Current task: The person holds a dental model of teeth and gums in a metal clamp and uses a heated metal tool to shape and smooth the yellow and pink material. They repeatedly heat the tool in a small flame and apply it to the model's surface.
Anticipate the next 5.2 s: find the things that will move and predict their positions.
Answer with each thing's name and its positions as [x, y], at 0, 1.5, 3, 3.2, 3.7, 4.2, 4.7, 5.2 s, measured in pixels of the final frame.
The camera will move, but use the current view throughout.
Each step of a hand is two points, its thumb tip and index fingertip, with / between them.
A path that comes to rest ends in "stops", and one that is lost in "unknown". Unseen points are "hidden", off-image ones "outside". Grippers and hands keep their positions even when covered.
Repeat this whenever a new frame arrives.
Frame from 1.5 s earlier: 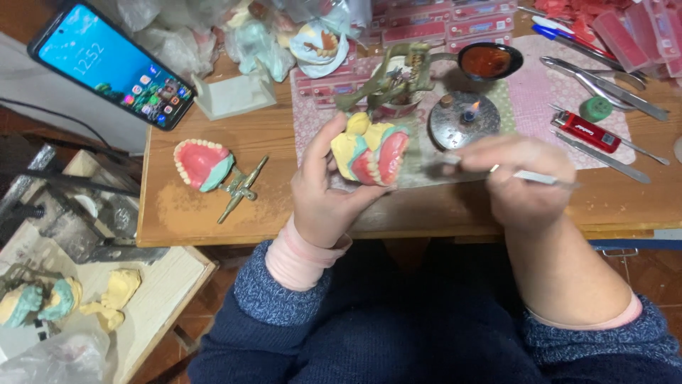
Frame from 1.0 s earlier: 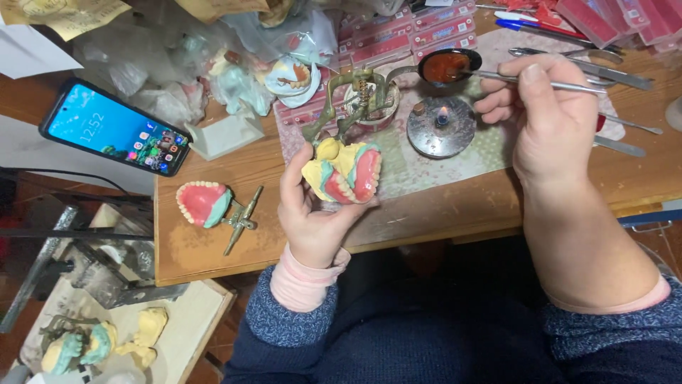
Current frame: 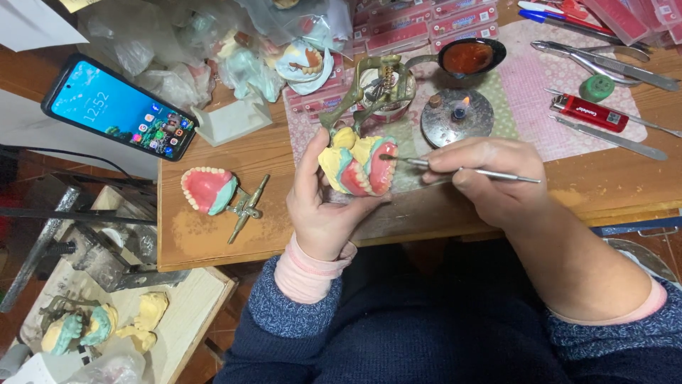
dental model in metal articulator clamp: [357, 146] [358, 147] [333, 139] [337, 138] [336, 142] [338, 145] [342, 145] [345, 150]
thin metal wax spatula: [461, 169] [448, 183] [542, 112] [544, 113] [548, 113] [547, 112] [549, 113] [469, 188]
left hand: [391, 196]/[325, 130] [391, 196]/[326, 132] [377, 198]/[289, 121] [376, 196]/[291, 119] [373, 202]/[300, 125] [365, 206]/[307, 119] [368, 207]/[310, 122] [373, 215]/[316, 124]
right hand: [458, 167]/[442, 159] [436, 191]/[424, 174] [543, 94]/[516, 109] [546, 95]/[520, 109] [549, 96]/[523, 110] [547, 96]/[522, 111] [549, 96]/[522, 111] [439, 182]/[463, 175]

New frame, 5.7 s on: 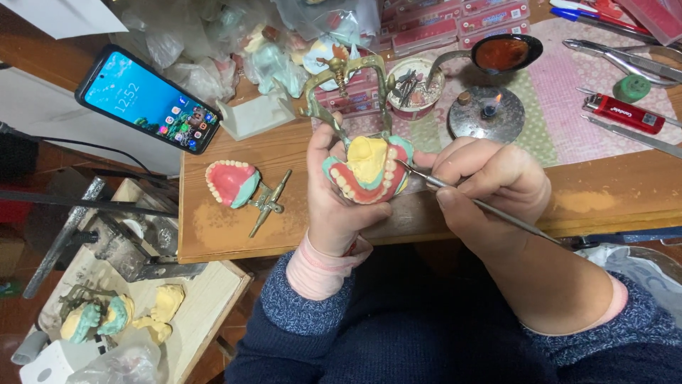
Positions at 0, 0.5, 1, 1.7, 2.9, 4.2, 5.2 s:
right hand: [439, 186]/[469, 186] [437, 189]/[463, 191] [432, 189]/[456, 197] [441, 194]/[465, 194] [438, 195]/[462, 201] [439, 190]/[464, 199] [444, 191]/[467, 197]

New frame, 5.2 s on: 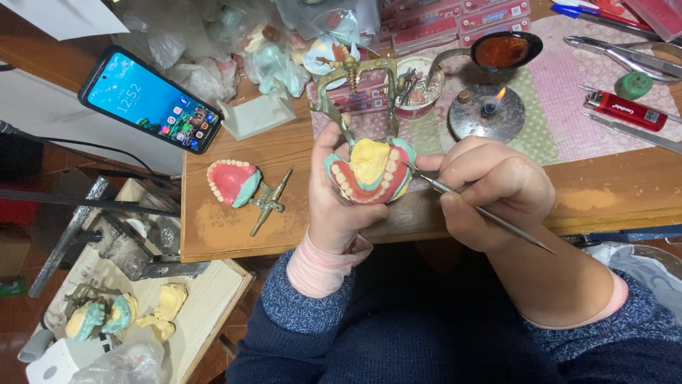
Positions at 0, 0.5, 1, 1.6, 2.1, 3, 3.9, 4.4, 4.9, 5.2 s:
dental model in metal articulator clamp: [367, 149] [367, 147] [361, 143] [355, 136] [356, 141] [371, 143] [374, 146] [373, 147] [368, 146] [360, 153]
thin metal wax spatula: [478, 209] [482, 205] [568, 140] [573, 130] [571, 132] [563, 133] [509, 199] [508, 205] [567, 134] [565, 131]
left hand: [386, 211]/[342, 122] [387, 211]/[342, 122] [388, 204]/[337, 113] [383, 200]/[322, 109] [395, 195]/[317, 126] [400, 197]/[333, 132] [399, 203]/[331, 129] [399, 206]/[332, 129] [394, 203]/[325, 121] [395, 206]/[325, 144]
right hand: [442, 189]/[465, 195] [443, 186]/[466, 194] [532, 117]/[551, 134] [546, 115]/[562, 132] [545, 115]/[561, 132] [535, 110]/[549, 122] [462, 193]/[493, 196] [456, 199]/[488, 204] [537, 112]/[555, 131] [537, 109]/[552, 128]

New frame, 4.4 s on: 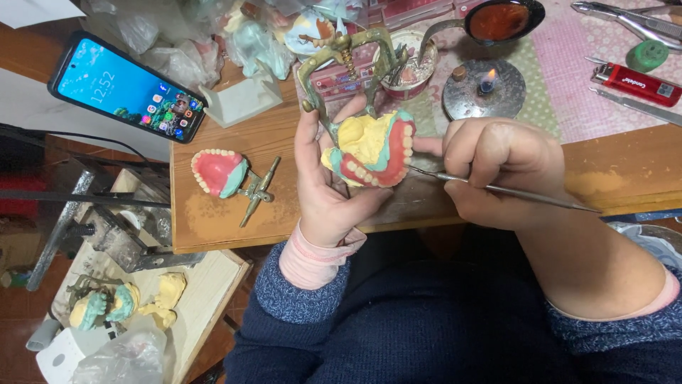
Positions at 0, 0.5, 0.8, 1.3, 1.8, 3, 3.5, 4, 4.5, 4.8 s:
dental model in metal articulator clamp: [360, 130] [355, 128] [346, 137] [344, 130] [358, 144] [348, 152] [346, 149] [355, 149] [357, 155] [356, 156]
thin metal wax spatula: [502, 189] [572, 107] [570, 104] [568, 99] [607, 31] [480, 171] [601, 43] [591, 64] [483, 153] [471, 160]
left hand: [391, 191]/[315, 112] [386, 188]/[308, 104] [387, 191]/[308, 128] [380, 189]/[318, 117] [392, 186]/[307, 110] [347, 150]/[347, 109] [384, 162]/[309, 131] [390, 159]/[314, 132] [390, 163]/[326, 138] [390, 161]/[324, 143]
right hand: [448, 184]/[480, 188] [539, 84]/[559, 105] [540, 81]/[556, 101] [536, 84]/[553, 102] [587, 16]/[567, 13] [462, 165]/[447, 162] [603, 33]/[574, 43] [613, 53]/[570, 73] [482, 150]/[465, 148] [470, 156]/[453, 154]

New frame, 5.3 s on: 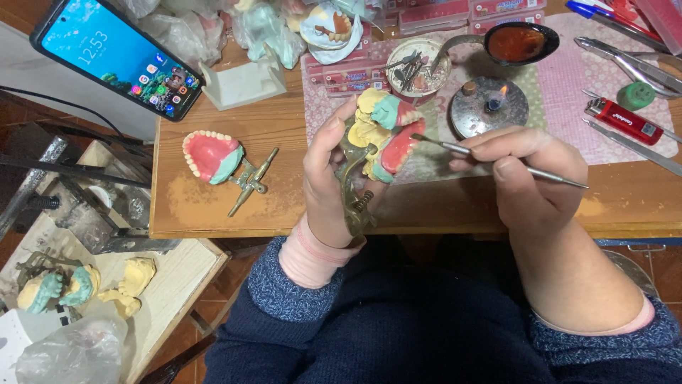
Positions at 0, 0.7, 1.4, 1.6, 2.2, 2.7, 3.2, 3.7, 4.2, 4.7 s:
dental model in metal articulator clamp: [369, 147] [363, 148] [372, 152] [371, 153] [364, 152] [360, 150] [355, 144] stops
thin metal wax spatula: [500, 161] [603, 73] [496, 173] [495, 175] [494, 184] [483, 191] [562, 145] [583, 114] stops
left hand: [402, 154]/[341, 125] [396, 155]/[330, 124] [404, 154]/[344, 136] [406, 152]/[343, 136] [400, 153]/[344, 133] [398, 164]/[334, 135] [396, 157]/[320, 118] [399, 158]/[324, 115] [404, 158]/[329, 112] [398, 162]/[316, 115]
right hand: [503, 159]/[483, 162] [613, 60]/[585, 71] [498, 170]/[477, 166] [496, 169]/[477, 167] [491, 177]/[477, 173] [477, 193]/[469, 182] [568, 134]/[544, 133] [576, 95]/[562, 104] stops

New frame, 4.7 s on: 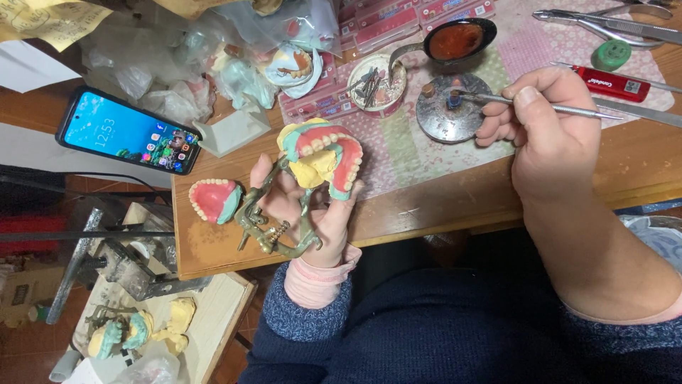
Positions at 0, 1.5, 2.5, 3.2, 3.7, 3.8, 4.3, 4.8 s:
dental model in metal articulator clamp: [310, 175] [317, 179] [314, 180] [313, 178] [315, 176] [316, 172] [323, 170] [326, 176]
thin metal wax spatula: [536, 105] [434, 213] [430, 209] [418, 224] [490, 142] [542, 68] [563, 40] [440, 174]
left hand: [360, 185]/[271, 161] [360, 185]/[294, 154] [359, 192]/[285, 154] [357, 189]/[278, 153] [359, 184]/[273, 151] [357, 180]/[277, 152] [365, 181]/[291, 155] [356, 176]/[285, 166]
right hand: [528, 88]/[516, 99] [422, 214]/[408, 202] [419, 210]/[406, 198] [404, 224]/[394, 214] [495, 137]/[468, 132] [552, 63]/[529, 70] [573, 25]/[537, 46] [442, 172]/[423, 172]

